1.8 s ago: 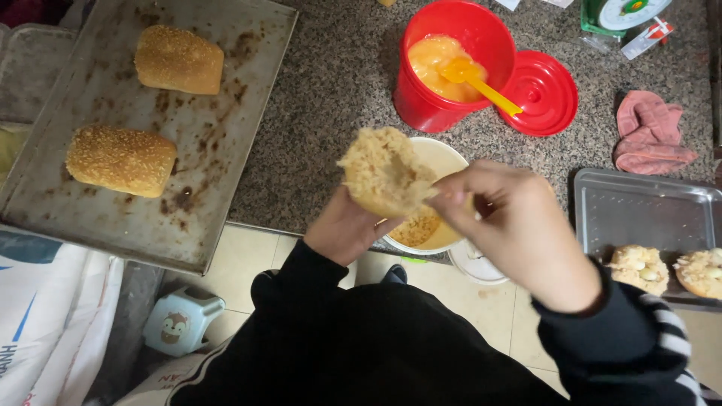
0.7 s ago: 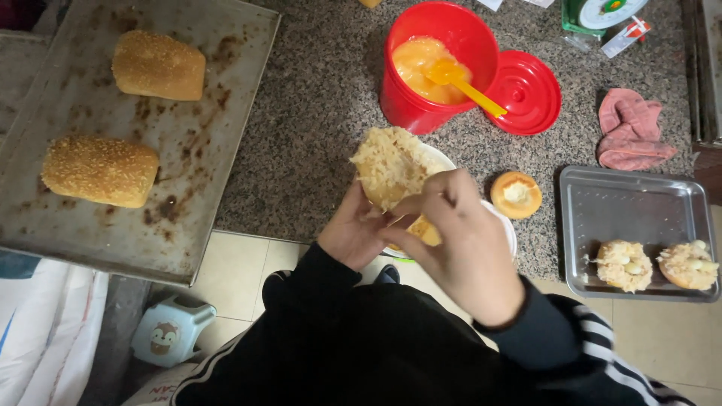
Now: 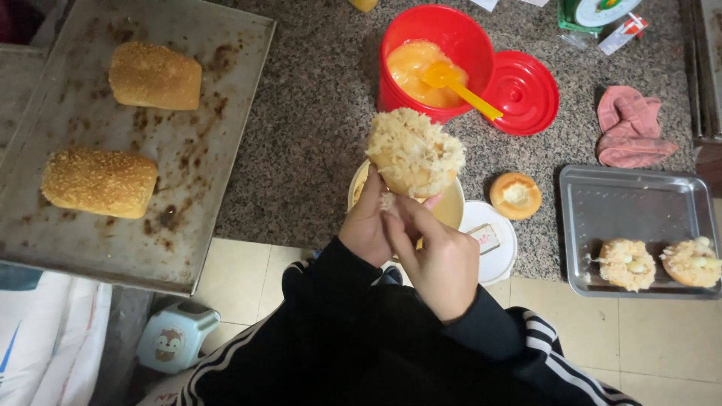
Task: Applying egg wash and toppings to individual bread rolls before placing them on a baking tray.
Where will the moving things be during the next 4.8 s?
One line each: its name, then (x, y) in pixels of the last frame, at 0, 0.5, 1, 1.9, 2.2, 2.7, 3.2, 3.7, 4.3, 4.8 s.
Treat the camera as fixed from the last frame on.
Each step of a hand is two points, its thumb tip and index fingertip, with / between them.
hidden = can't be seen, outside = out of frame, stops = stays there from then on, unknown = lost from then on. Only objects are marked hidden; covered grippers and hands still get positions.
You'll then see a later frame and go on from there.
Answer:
floss-coated round bun: (414, 153) (419, 157) (413, 163) (465, 203) (491, 224) (552, 235) (553, 229) (606, 215) (640, 218) (646, 196)
left hand: (372, 158)/(418, 147) (377, 170)/(419, 154) (372, 173)/(405, 148) (452, 177)/(487, 173) (471, 190)/(494, 189) (531, 196)/(547, 193) (522, 197)/(537, 194) (580, 200)/(596, 196) (588, 212)/(611, 207) (563, 223)/(556, 209)
right hand: (393, 220)/(398, 208) (406, 227)/(404, 223) (428, 210)/(432, 194) (541, 220)/(506, 202) (590, 231)/(615, 212) outside outside (718, 192)/(721, 193) (695, 212)/(644, 202) (655, 199)/(645, 187)

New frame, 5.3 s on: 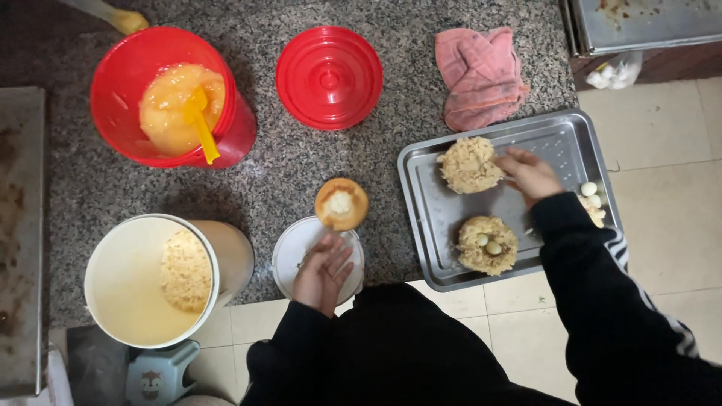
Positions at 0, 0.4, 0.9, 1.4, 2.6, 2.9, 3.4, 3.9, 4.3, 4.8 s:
plain hollowed round bun: (341, 204) (343, 203) (343, 232) (308, 305) (312, 299) (311, 298) (205, 323) outside outside outside
yellow plastic spatula: (202, 126) (202, 126) (202, 126) (202, 126) (202, 126) (202, 126) (202, 126) (202, 126) (180, 121) (210, 127)
left hand: (333, 251)/(333, 235) (338, 206)/(318, 179) (340, 232)/(331, 219) (307, 304)/(306, 284) (309, 300)/(310, 277) (308, 301)/(310, 278) (141, 343)/(194, 288) outside/(26, 375) outside outside
right hand: (494, 158)/(506, 149) (484, 194)/(488, 176) (413, 223)/(413, 208) (401, 179)/(409, 188) (437, 179)/(462, 151) (418, 186)/(425, 160) (340, 219)/(353, 227) (226, 238)/(225, 219) (193, 144)/(196, 122) (190, 113)/(227, 95)

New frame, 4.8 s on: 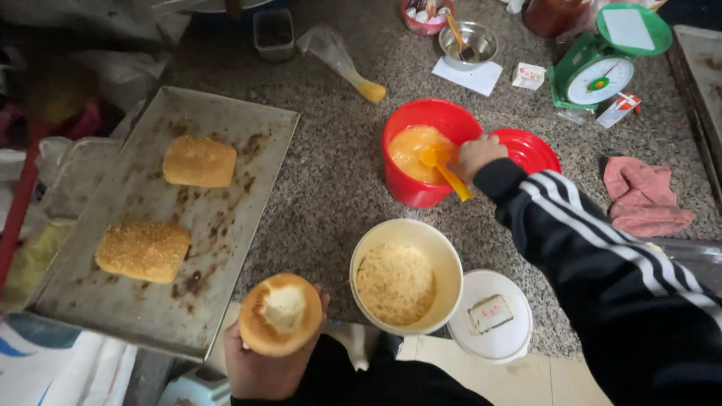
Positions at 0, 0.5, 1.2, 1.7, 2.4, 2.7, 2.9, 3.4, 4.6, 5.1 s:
plain hollowed round bun: (281, 315) (302, 233) (388, 148) (404, 129) (413, 122) (414, 131) (411, 136) (401, 118) (335, 155) (365, 154)
yellow plastic spatula: (446, 173) (458, 165) (455, 176) (448, 179) (450, 178) (447, 182) (445, 183) (473, 176) (430, 159) (428, 166)
left hand: (250, 314)/(292, 284) (276, 232)/(315, 214) (371, 133)/(392, 131) (396, 124)/(393, 115) (420, 153)/(407, 95) (405, 161)/(427, 109) (394, 157)/(431, 123) (396, 137)/(402, 89) (305, 147)/(334, 148) (349, 161)/(354, 133)
right hand: (444, 158)/(466, 154) (461, 176)/(476, 184) (464, 195)/(453, 200) (460, 205)/(454, 194) (460, 206)/(454, 197) (460, 206)/(451, 201) (462, 205)/(450, 203) (480, 193)/(469, 191) (444, 169)/(440, 167) (447, 198)/(439, 184)

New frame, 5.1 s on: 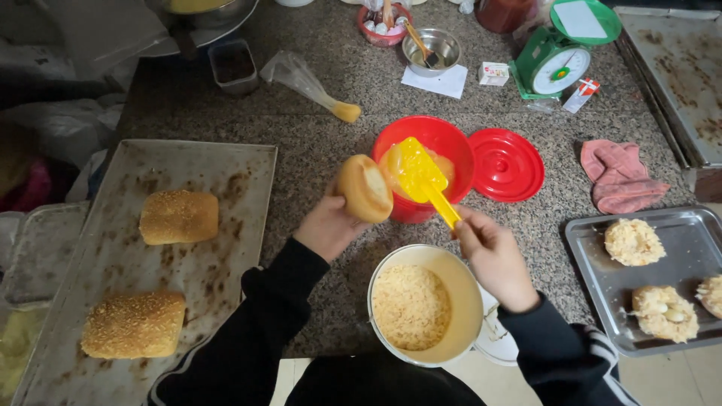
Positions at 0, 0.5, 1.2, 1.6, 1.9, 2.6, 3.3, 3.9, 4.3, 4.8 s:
plain hollowed round bun: (365, 188) (374, 192) (363, 180) (364, 181) (359, 183) (353, 202) (365, 192) (359, 179) (372, 188) (386, 199)
yellow plastic spatula: (432, 192) (415, 192) (435, 208) (417, 223) (426, 224) (428, 229) (439, 193) (407, 205) (438, 201) (421, 194)
left hand: (350, 199)/(349, 169) (370, 204)/(352, 164) (355, 199)/(354, 157) (360, 209)/(357, 156) (341, 192)/(361, 168) (327, 180)/(374, 197) (334, 181)/(378, 193) (336, 183)/(360, 172) (360, 211)/(357, 161) (385, 228)/(372, 178)
right hand: (459, 223)/(447, 209) (445, 231)/(434, 210) (457, 251)/(444, 231) (441, 262)/(426, 240) (448, 263)/(430, 245) (455, 259)/(434, 239) (458, 246)/(455, 217) (451, 262)/(444, 237) (456, 248)/(449, 223) (442, 243)/(436, 218)

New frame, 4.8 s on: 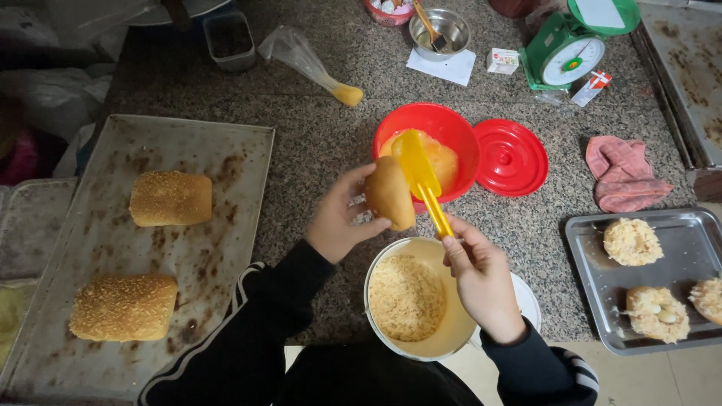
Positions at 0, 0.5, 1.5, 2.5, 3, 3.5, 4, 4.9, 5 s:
plain hollowed round bun: (389, 193) (365, 177) (386, 204) (374, 175) (356, 163) (370, 165) (355, 155) (369, 165) (370, 166)
yellow plastic spatula: (426, 188) (409, 212) (433, 195) (433, 209) (438, 219) (427, 202) (437, 199) (427, 205) (426, 203)
left hand: (387, 223)/(376, 170) (366, 202)/(347, 153) (373, 216)/(372, 174) (378, 205)/(356, 152) (352, 193)/(332, 149) (382, 199)/(335, 152) (366, 184)/(328, 141) (379, 198)/(338, 150) (381, 201)/(343, 155)
right hand: (445, 240)/(440, 215) (454, 264)/(443, 240) (457, 251)/(453, 223) (448, 264)/(435, 238) (450, 267)/(437, 243) (438, 259)/(438, 231) (449, 262)/(448, 231) (442, 261)/(441, 233) (440, 261)/(438, 233)

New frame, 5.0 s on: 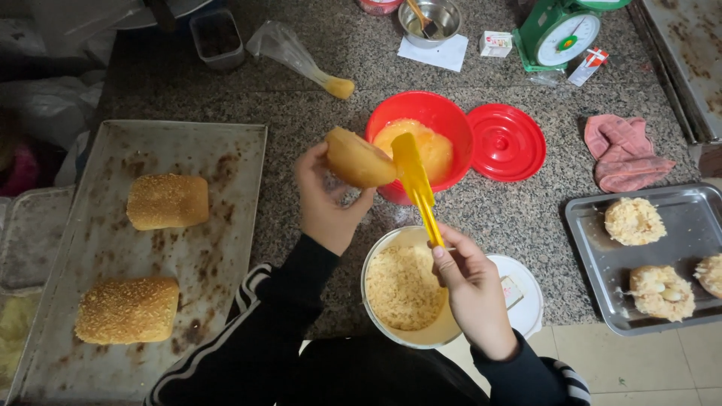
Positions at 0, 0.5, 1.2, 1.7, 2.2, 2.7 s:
plain hollowed round bun: (360, 158) (362, 167) (367, 182) (366, 177) (363, 171) (352, 174)
yellow plastic spatula: (420, 193) (454, 187) (441, 189) (429, 192) (429, 196) (467, 186)
left hand: (374, 193)/(331, 149) (352, 185)/(349, 152) (349, 196)/(382, 181) (351, 197)/(370, 175) (367, 203)/(339, 159) (332, 192)/(358, 177)
right hand: (436, 251)/(433, 223) (463, 242)/(450, 216) (453, 243)/(452, 214) (446, 252)/(445, 224) (445, 255)/(444, 227) (475, 247)/(469, 216)

